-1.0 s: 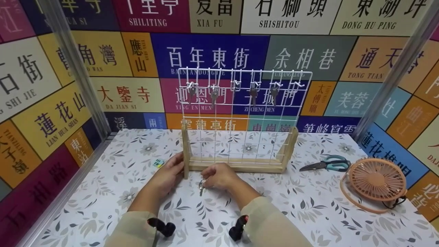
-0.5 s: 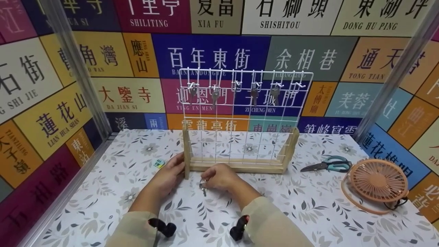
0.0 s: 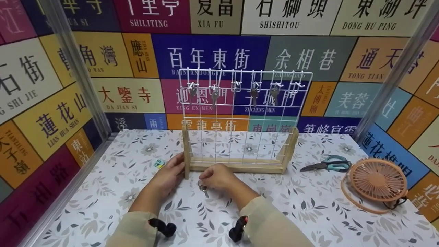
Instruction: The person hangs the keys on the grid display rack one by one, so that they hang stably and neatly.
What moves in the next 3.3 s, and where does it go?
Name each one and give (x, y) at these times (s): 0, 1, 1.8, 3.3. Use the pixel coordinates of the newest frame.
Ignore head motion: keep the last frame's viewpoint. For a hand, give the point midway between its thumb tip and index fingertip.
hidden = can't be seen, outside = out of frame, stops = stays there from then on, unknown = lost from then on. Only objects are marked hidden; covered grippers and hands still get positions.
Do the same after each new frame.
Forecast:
silver key on a ring: (204, 189) (246, 152) (300, 101) (294, 98)
right hand: (206, 178) (253, 140) (311, 87) (300, 117)

